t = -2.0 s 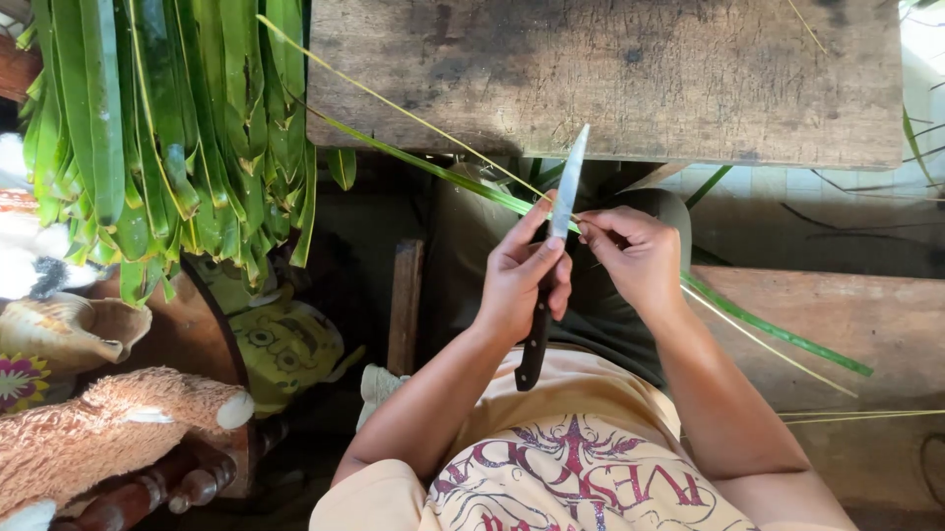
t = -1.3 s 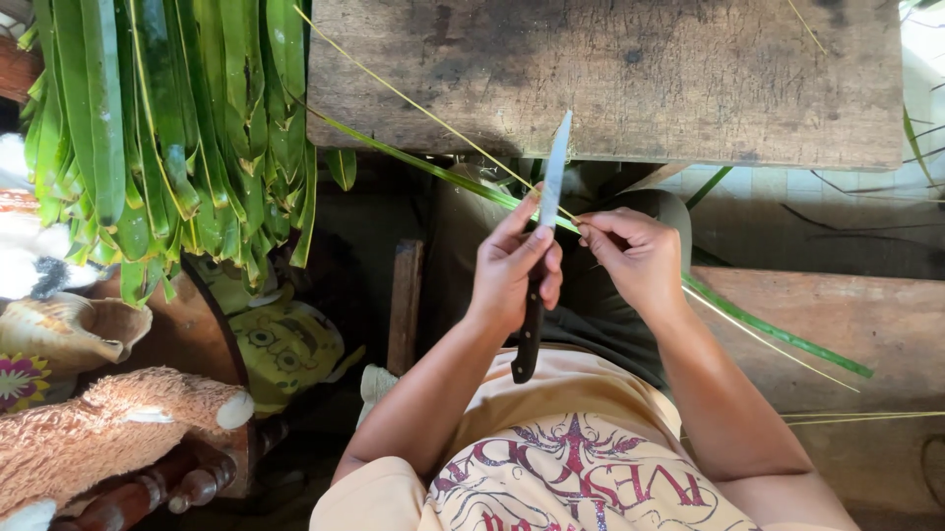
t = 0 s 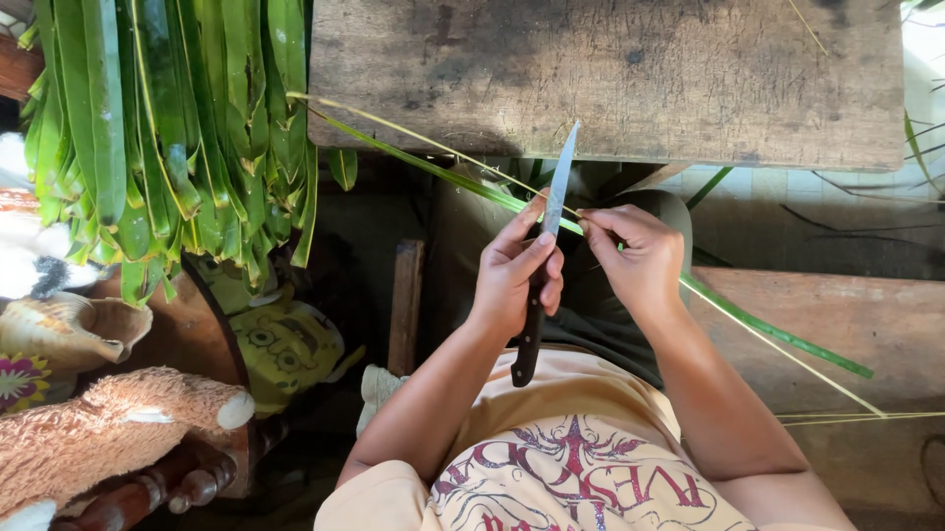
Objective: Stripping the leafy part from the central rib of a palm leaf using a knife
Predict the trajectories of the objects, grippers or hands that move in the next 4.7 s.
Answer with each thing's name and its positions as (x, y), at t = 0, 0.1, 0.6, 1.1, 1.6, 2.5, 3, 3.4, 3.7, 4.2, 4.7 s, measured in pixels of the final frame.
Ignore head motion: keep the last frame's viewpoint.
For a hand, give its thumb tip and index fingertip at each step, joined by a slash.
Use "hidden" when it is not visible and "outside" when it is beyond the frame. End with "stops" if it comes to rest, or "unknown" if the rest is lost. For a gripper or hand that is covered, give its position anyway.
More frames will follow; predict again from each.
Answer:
black-handled knife: (546, 254) (552, 257) (557, 261) (560, 264) (512, 234) (520, 224) (567, 253) (562, 254) (515, 229) (565, 260) (533, 238)
thin yellow palm rib: (591, 223) (578, 215) (597, 226) (581, 218) (583, 224) (533, 196) (523, 187) (523, 180) (549, 202) (536, 187) (542, 201)
left hand: (555, 239)/(549, 192) (557, 239)/(549, 192) (562, 242)/(554, 199) (565, 245)/(558, 199) (510, 217)/(499, 180) (524, 214)/(508, 168) (573, 243)/(569, 195) (566, 239)/(564, 199) (517, 214)/(499, 173) (569, 251)/(568, 204) (535, 226)/(527, 185)

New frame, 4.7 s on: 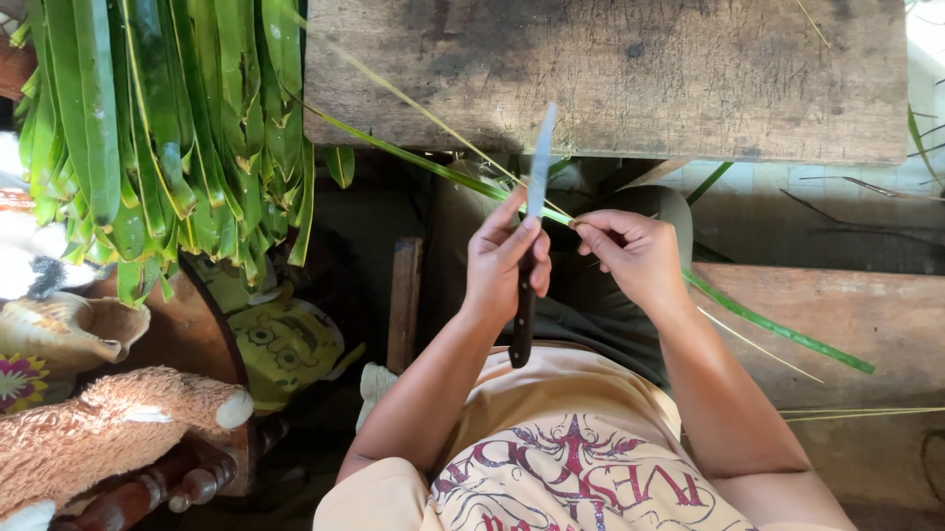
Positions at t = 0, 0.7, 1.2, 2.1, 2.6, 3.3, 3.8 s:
black-handled knife: (532, 235) (563, 256) (551, 246) (572, 265) (547, 244) (529, 236) (567, 265)
thin yellow palm rib: (540, 198) (518, 183) (528, 184) (505, 167) (552, 200) (553, 196) (576, 199)
left hand: (534, 222)/(526, 181) (565, 245)/(551, 195) (554, 234)/(549, 194) (579, 248)/(574, 199) (551, 228)/(549, 190) (533, 215)/(526, 175) (574, 241)/(569, 198)
right hand: (585, 228)/(576, 226) (586, 225)/(578, 219) (581, 227)/(573, 219) (594, 221)/(584, 224) (587, 221)/(578, 222) (590, 218)/(582, 219) (598, 211)/(592, 217)

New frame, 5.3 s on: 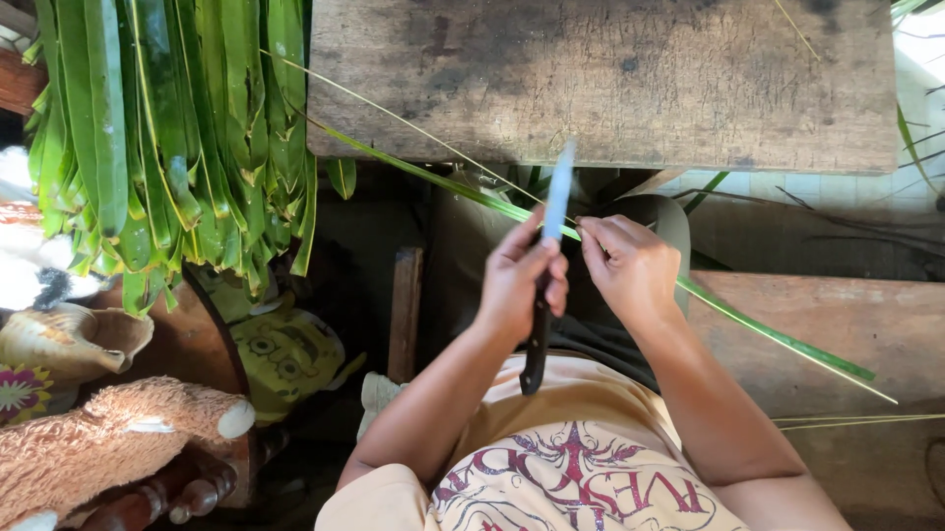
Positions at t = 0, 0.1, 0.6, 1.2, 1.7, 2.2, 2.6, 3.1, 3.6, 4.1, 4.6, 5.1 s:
black-handled knife: (548, 264) (515, 242) (551, 253) (580, 262) (568, 229) (527, 223) (520, 223) (554, 258) (561, 254) (565, 258) (533, 239) (562, 263)
thin yellow palm rib: (582, 227) (588, 229) (615, 175) (662, 144) (519, 158) (396, 118) (473, 151) (539, 193) (551, 193) (552, 191) (537, 190) (551, 192)
left hand: (553, 243)/(543, 206) (513, 218)/(496, 184) (552, 251)/(537, 201) (584, 262)/(582, 204) (568, 232)/(565, 176) (530, 215)/(524, 172) (521, 214)/(516, 172) (561, 248)/(558, 195) (566, 243)/(564, 195) (569, 244)/(568, 198) (535, 224)/(528, 184) (571, 248)/(564, 200)
right hand: (585, 228)/(577, 228) (592, 229)/(584, 227) (616, 184)/(610, 180) (653, 145)/(651, 148) (607, 204)/(605, 209) (585, 234)/(582, 254) (567, 224)/(565, 213) (572, 220)/(562, 221) (580, 220)/(567, 215) (584, 221)/(573, 218) stops

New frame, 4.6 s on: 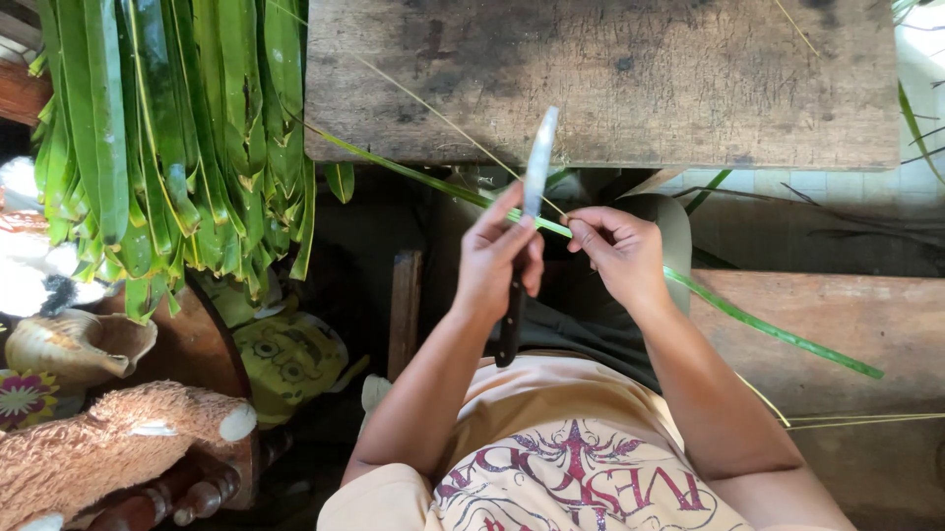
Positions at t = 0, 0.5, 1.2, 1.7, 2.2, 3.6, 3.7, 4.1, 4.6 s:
black-handled knife: (527, 236) (556, 260) (533, 236) (542, 248) (558, 258) (539, 239) (540, 240) (556, 257) (546, 246)
thin yellow palm rib: (532, 187) (546, 189) (560, 207) (545, 194) (568, 213) (557, 207) (567, 217) (564, 209) (564, 219)
left hand: (529, 221)/(522, 182) (565, 245)/(558, 197) (539, 226)/(525, 174) (547, 236)/(545, 187) (564, 245)/(559, 198) (543, 226)/(533, 182) (542, 227)/(534, 185) (562, 245)/(556, 194) (550, 234)/(545, 191)

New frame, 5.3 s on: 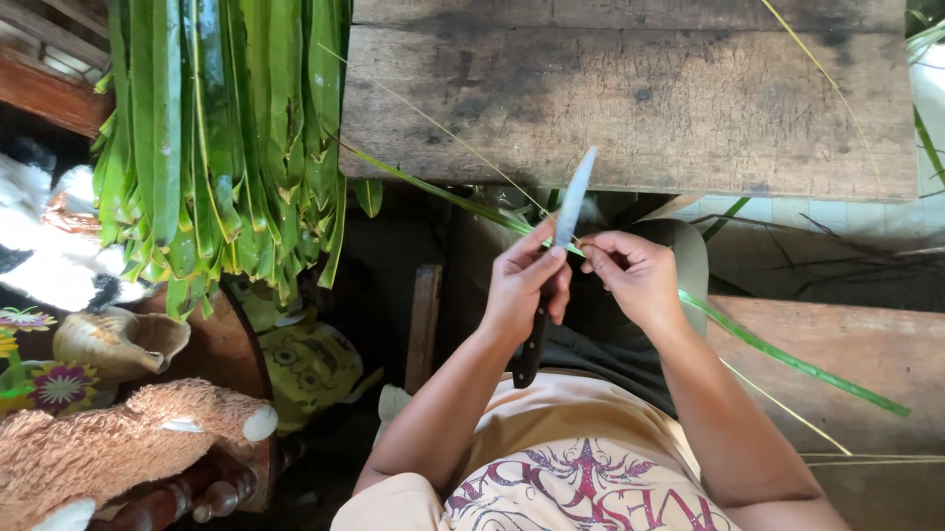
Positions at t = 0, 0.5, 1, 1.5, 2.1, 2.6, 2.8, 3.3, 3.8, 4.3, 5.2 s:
black-handled knife: (555, 265) (543, 254) (545, 256) (573, 281) (564, 273) (549, 261) (569, 277) (553, 262) (561, 269) (549, 260) (553, 259)
thin yellow palm rib: (579, 242) (584, 251) (611, 265) (590, 238) (589, 236) (595, 245) (581, 229) (596, 249) (600, 246) (619, 263) (642, 282)
left hand: (561, 251)/(557, 213) (546, 239)/(538, 205) (547, 243)/(538, 204) (580, 268)/(574, 222) (570, 259)/(564, 214) (554, 248)/(544, 207) (574, 264)/(569, 221) (556, 248)/(544, 206) (565, 253)/(556, 211) (552, 247)/(542, 205) (556, 245)/(545, 199)

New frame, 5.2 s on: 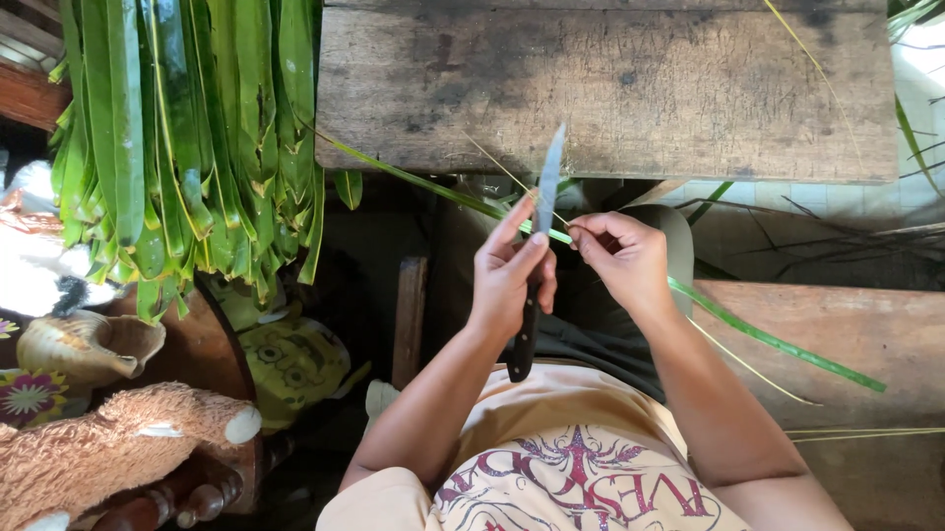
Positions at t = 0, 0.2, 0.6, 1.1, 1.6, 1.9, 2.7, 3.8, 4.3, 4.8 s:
black-handled knife: (539, 252) (546, 262) (533, 253) (510, 239) (553, 266) (555, 266) (536, 254) (540, 262) (554, 273) (517, 249)
thin yellow palm rib: (629, 273) (643, 285) (650, 290) (658, 297) (660, 293) (664, 294) (660, 304) (629, 276) (628, 276) (631, 283)
left hand: (542, 238)/(530, 191) (551, 248)/(541, 203) (538, 238)/(526, 196) (512, 226)/(495, 184) (560, 255)/(548, 200) (561, 254)/(555, 204) (536, 243)/(526, 197) (542, 253)/(531, 204) (559, 264)/(552, 214) (518, 236)/(503, 192)

